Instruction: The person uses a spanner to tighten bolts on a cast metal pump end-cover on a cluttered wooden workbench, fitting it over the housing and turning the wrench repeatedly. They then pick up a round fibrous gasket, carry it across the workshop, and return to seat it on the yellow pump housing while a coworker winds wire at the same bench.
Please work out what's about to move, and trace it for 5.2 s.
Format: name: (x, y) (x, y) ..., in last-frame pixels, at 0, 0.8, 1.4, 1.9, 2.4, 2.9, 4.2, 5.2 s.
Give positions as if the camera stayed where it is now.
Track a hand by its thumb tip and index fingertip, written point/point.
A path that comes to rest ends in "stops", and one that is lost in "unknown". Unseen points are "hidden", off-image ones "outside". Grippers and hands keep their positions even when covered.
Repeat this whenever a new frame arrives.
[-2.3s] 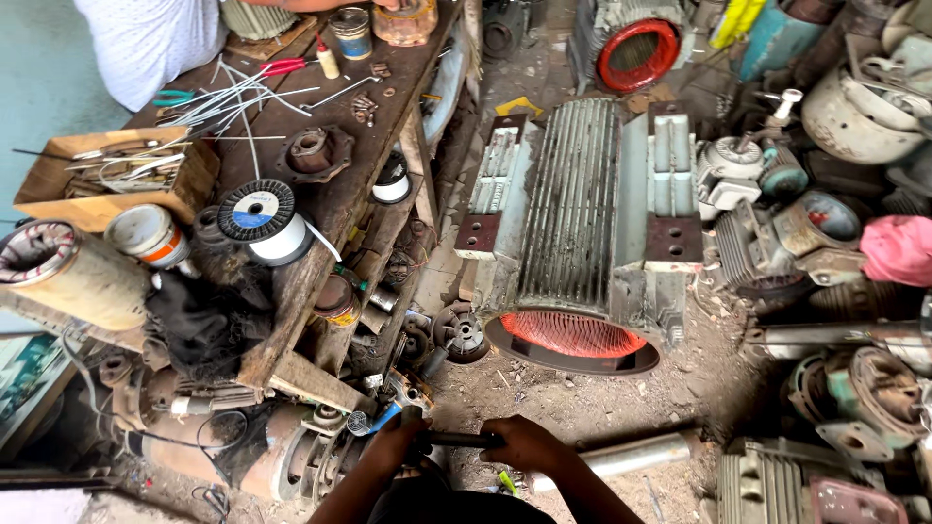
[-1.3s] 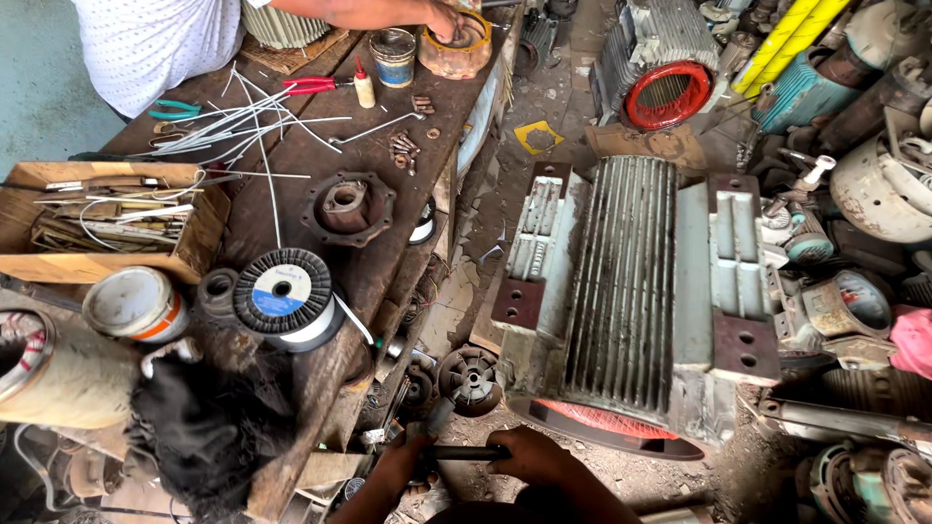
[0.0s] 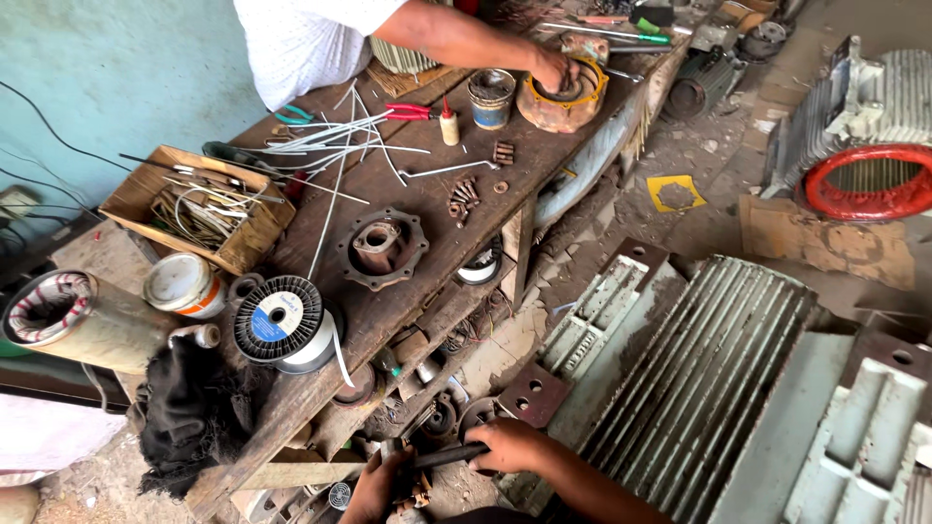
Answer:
small sledgehammer with dark handle: (434, 457) (431, 466) (433, 469) (425, 461) (407, 478) (456, 516) outside outside
left hand: (407, 444)/(413, 449) (405, 455)/(409, 457) (406, 458)/(410, 458) (402, 445)/(406, 453) (388, 456)/(388, 462) (450, 487)/(448, 491) outside/(765, 505) outside
right hand: (473, 470)/(471, 448) (470, 478)/(472, 460) (471, 482)/(473, 465) (459, 479)/(462, 455) (438, 504)/(447, 484) outside outside outside

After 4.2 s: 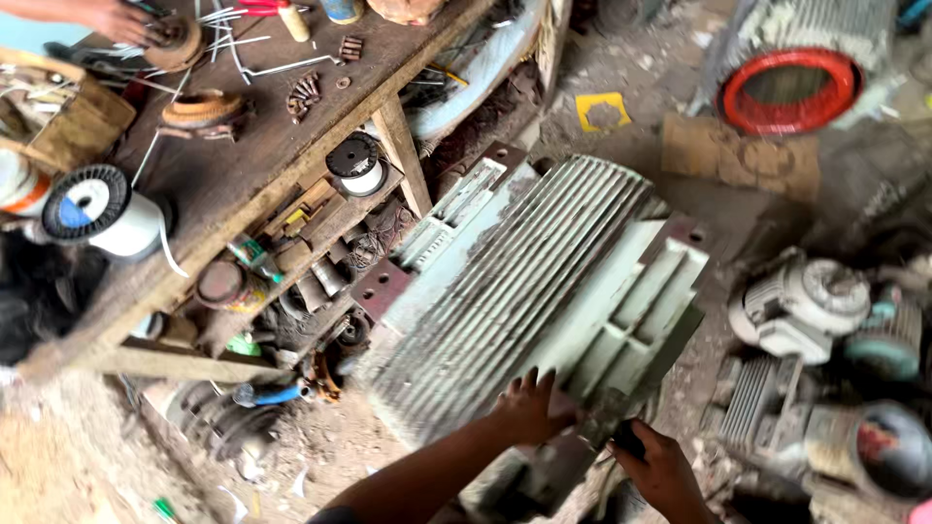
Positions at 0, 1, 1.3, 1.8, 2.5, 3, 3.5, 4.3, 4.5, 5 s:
small sledgehammer with dark handle: (623, 435) (718, 384) (726, 297) (751, 248) (698, 126) (684, 63) (659, 27) outside outside outside
left hand: (578, 424)/(551, 366) (608, 423)/(559, 392) (608, 387)/(537, 371) (615, 361)/(543, 370) (659, 223)/(596, 255) (661, 223)/(596, 251) (628, 217)/(586, 258) (433, 23)/(406, 40) (428, 26)/(407, 47) (360, 15)/(358, 36)
right hand: (610, 444)/(622, 440) (707, 398)/(705, 380) (716, 310)/(708, 294) (736, 274)/(722, 258) (696, 146)/(680, 143) (680, 84)/(666, 83) (658, 49)/(641, 47) outside outside outside

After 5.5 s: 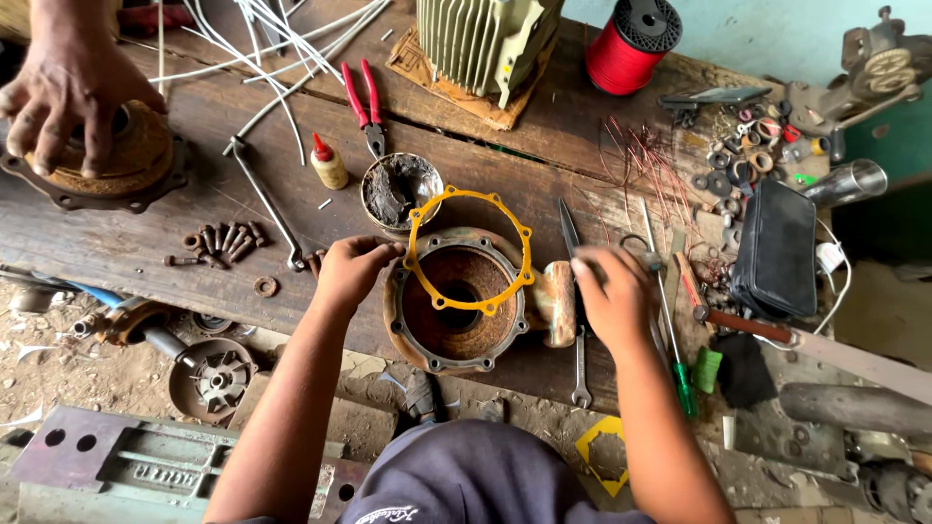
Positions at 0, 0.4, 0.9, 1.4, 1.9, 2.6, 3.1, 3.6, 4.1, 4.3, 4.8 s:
yellow ring gasket: (469, 249) (472, 248) (456, 300) (458, 303) (458, 301) (458, 302) (459, 302) (459, 302) (461, 302) (470, 295) (499, 269)
rusty cast pump housing: (462, 303) (462, 303) (462, 303) (462, 303) (462, 303) (462, 303) (462, 303) (462, 303) (461, 302) (467, 296) (493, 274)
left hand: (393, 248)/(396, 249) (405, 253)/(403, 252) (386, 312)/(385, 308) (395, 320)/(383, 299) (406, 311)/(390, 271) (406, 303)/(385, 258) (384, 298)/(370, 275) (367, 331)/(360, 343) (389, 339)/(380, 302) (401, 344)/(391, 308) (444, 365)/(432, 322)
right hand: (581, 266)/(583, 255) (531, 228)/(526, 217) (530, 260)/(527, 249) (520, 265)/(519, 258) (522, 269)/(523, 265) (526, 272)/(523, 268) (541, 269)/(541, 261) (552, 266)/(561, 267) (539, 301)/(569, 268) (551, 277)/(577, 242) (565, 205)/(572, 181)

